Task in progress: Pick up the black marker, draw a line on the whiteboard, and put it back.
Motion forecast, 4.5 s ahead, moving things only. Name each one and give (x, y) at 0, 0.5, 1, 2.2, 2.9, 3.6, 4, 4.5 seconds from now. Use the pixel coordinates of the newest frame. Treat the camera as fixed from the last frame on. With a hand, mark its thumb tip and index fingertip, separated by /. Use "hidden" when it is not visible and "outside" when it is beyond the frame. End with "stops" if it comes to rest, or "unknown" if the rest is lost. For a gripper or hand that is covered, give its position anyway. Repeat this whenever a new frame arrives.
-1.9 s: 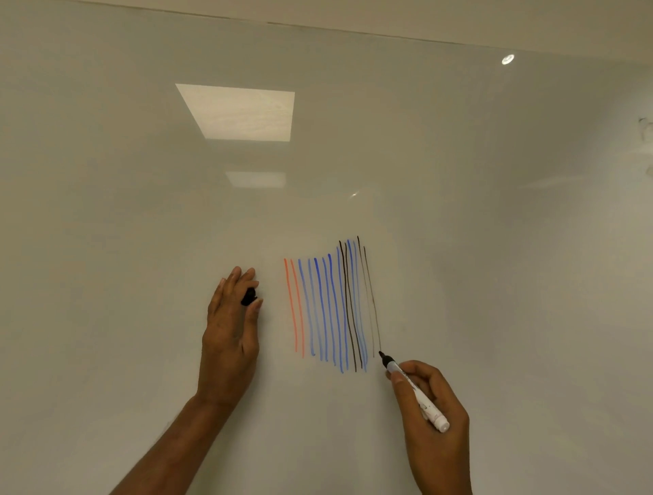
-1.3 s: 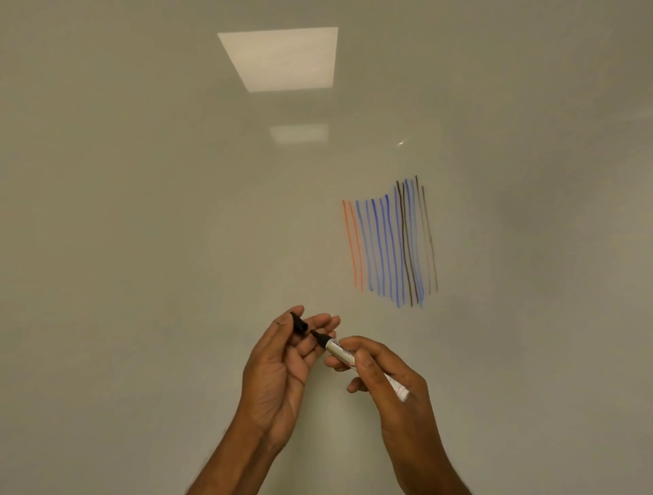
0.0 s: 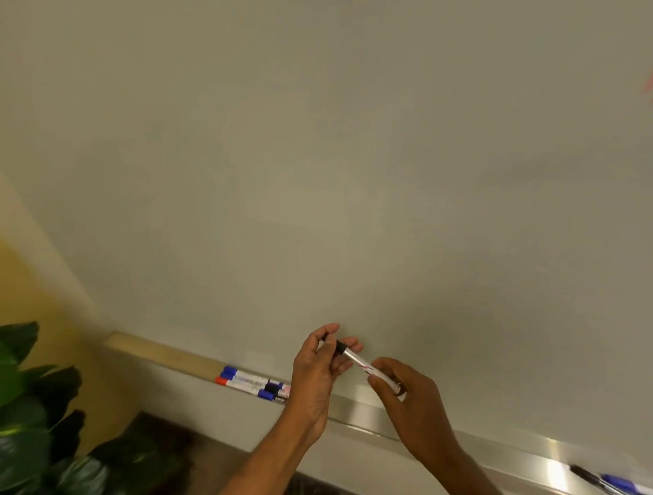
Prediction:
white marker with black cap: (362, 363) (348, 405) (341, 420) (340, 419) stops
black marker with black label: (602, 484) (602, 484) (602, 484) (602, 484) (602, 484) (602, 484) (601, 491) (563, 458)
left hand: (331, 340)/(341, 330) (319, 425)/(316, 407) (342, 472)/(333, 413) (351, 424)/(336, 417) (444, 454)/(414, 405) (542, 485)/(497, 431) (526, 480)/(503, 438) (520, 442)/(521, 428)
right hand: (372, 378)/(368, 373) (359, 410)/(355, 410) (355, 426)/(352, 420) (374, 418)/(377, 410) (473, 451)/(483, 433) outside/(603, 479) outside/(592, 485) (560, 457)/(553, 437)

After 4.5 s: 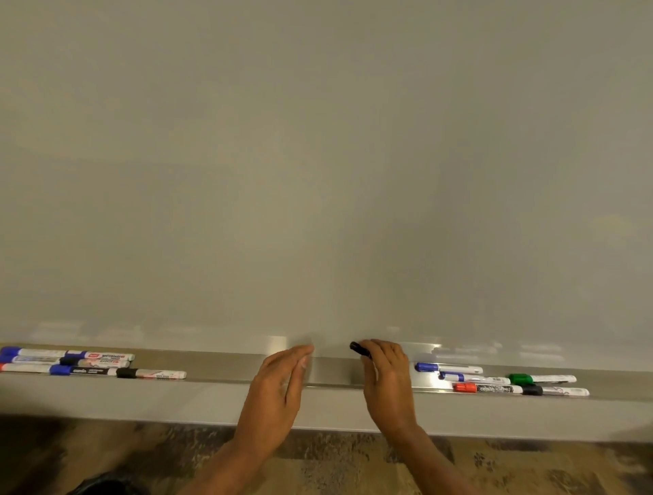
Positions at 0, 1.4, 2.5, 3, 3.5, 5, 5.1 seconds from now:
black marker with black label: (377, 357) (337, 200) hidden hidden outside outside outside
left hand: (304, 359)/(312, 344) outside outside outside outside outside outside
right hand: (364, 359)/(358, 343) (312, 87)/(253, 110) unknown

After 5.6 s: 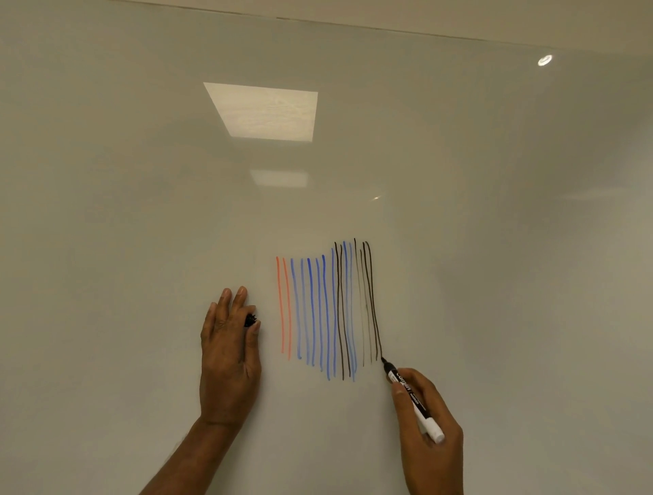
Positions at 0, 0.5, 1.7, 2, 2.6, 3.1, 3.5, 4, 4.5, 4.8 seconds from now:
black marker with black label: (413, 400) (363, 425) (234, 493) outside outside outside outside outside outside outside
left hand: (253, 324)/(248, 301) (215, 333)/(226, 319) (180, 451)/(206, 431) outside/(169, 484) outside outside outside outside outside outside
right hand: (394, 397)/(398, 374) (357, 427)/(343, 406) (233, 491)/(216, 463) outside outside outside outside outside outside outside

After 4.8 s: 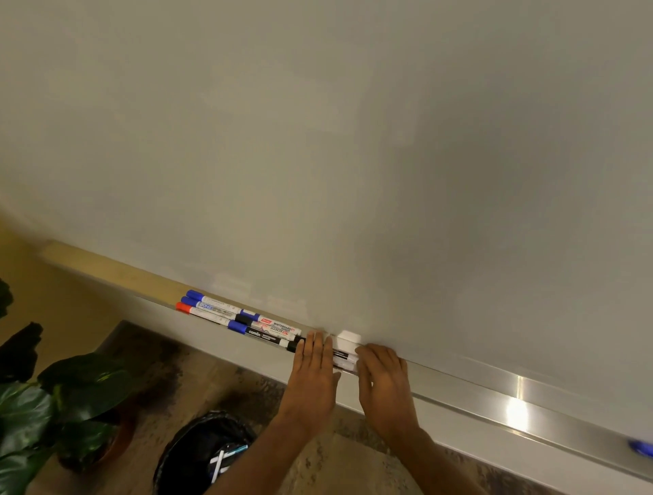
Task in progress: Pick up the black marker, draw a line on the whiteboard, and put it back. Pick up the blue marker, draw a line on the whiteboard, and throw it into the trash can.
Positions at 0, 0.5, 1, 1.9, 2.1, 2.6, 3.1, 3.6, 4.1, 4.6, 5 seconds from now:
white marker with blue cap: (643, 448) (643, 448) (643, 448) (630, 450) (623, 446) (598, 406) outside outside outside hidden hidden
left hand: (339, 395)/(325, 352) (455, 417)/(414, 354) (599, 482)/(533, 395) outside/(602, 424) (644, 493)/(600, 424) (645, 451)/(629, 406) outside unknown
right hand: (363, 365)/(358, 356) (455, 412)/(463, 387) (633, 484)/(629, 447) outside (648, 482)/(645, 452) (650, 436)/outside outside unknown

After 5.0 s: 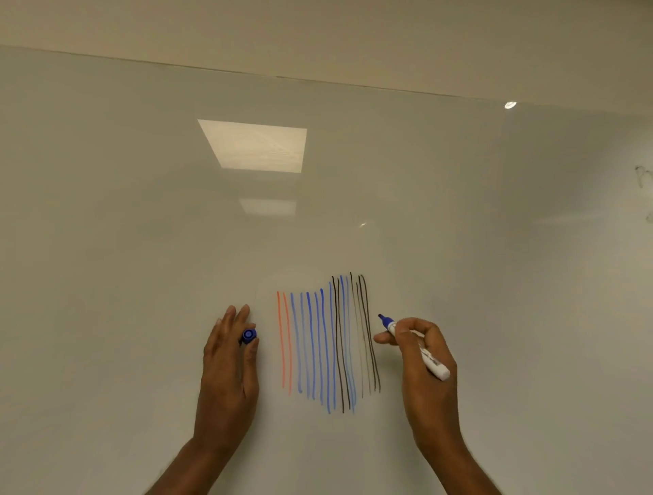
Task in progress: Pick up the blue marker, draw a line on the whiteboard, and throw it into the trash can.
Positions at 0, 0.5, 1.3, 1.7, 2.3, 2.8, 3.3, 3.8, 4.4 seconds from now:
white marker with blue cap: (415, 348) (393, 297) (420, 424) (396, 304) (410, 408) (358, 458) outside outside outside
left hand: (249, 345)/(241, 311) (253, 345)/(242, 314) (255, 345)/(245, 314) (255, 345)/(243, 314) (254, 344)/(244, 313) (229, 390)/(240, 377) (208, 456)/(229, 424) (191, 490)/(211, 463) outside
right hand: (405, 329)/(394, 328) (380, 287)/(380, 283) (406, 416)/(409, 404) (382, 300)/(386, 285) (397, 403)/(403, 382) (349, 456)/(334, 437) outside/(255, 477) outside outside

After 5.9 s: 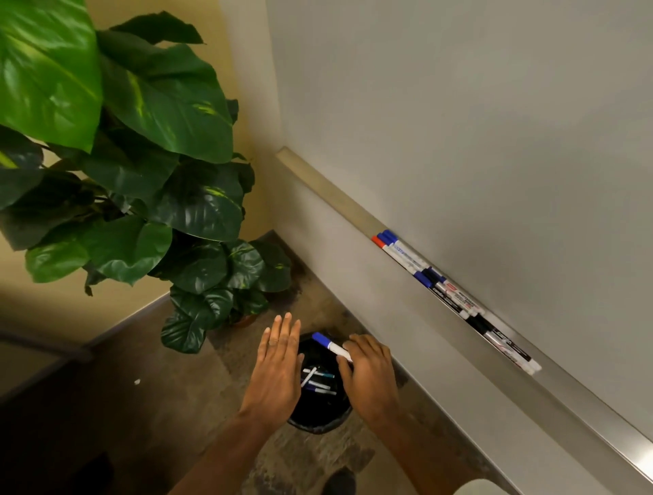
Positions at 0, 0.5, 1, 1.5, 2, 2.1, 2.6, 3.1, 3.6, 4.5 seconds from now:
left hand: (299, 353)/(294, 321) (318, 352)/(305, 319) (440, 379)/(424, 326) outside/(648, 389) outside outside outside outside outside unknown
right hand: (344, 357)/(345, 349) (359, 354)/(366, 338) (471, 388)/(481, 359) outside outside outside outside outside outside unknown

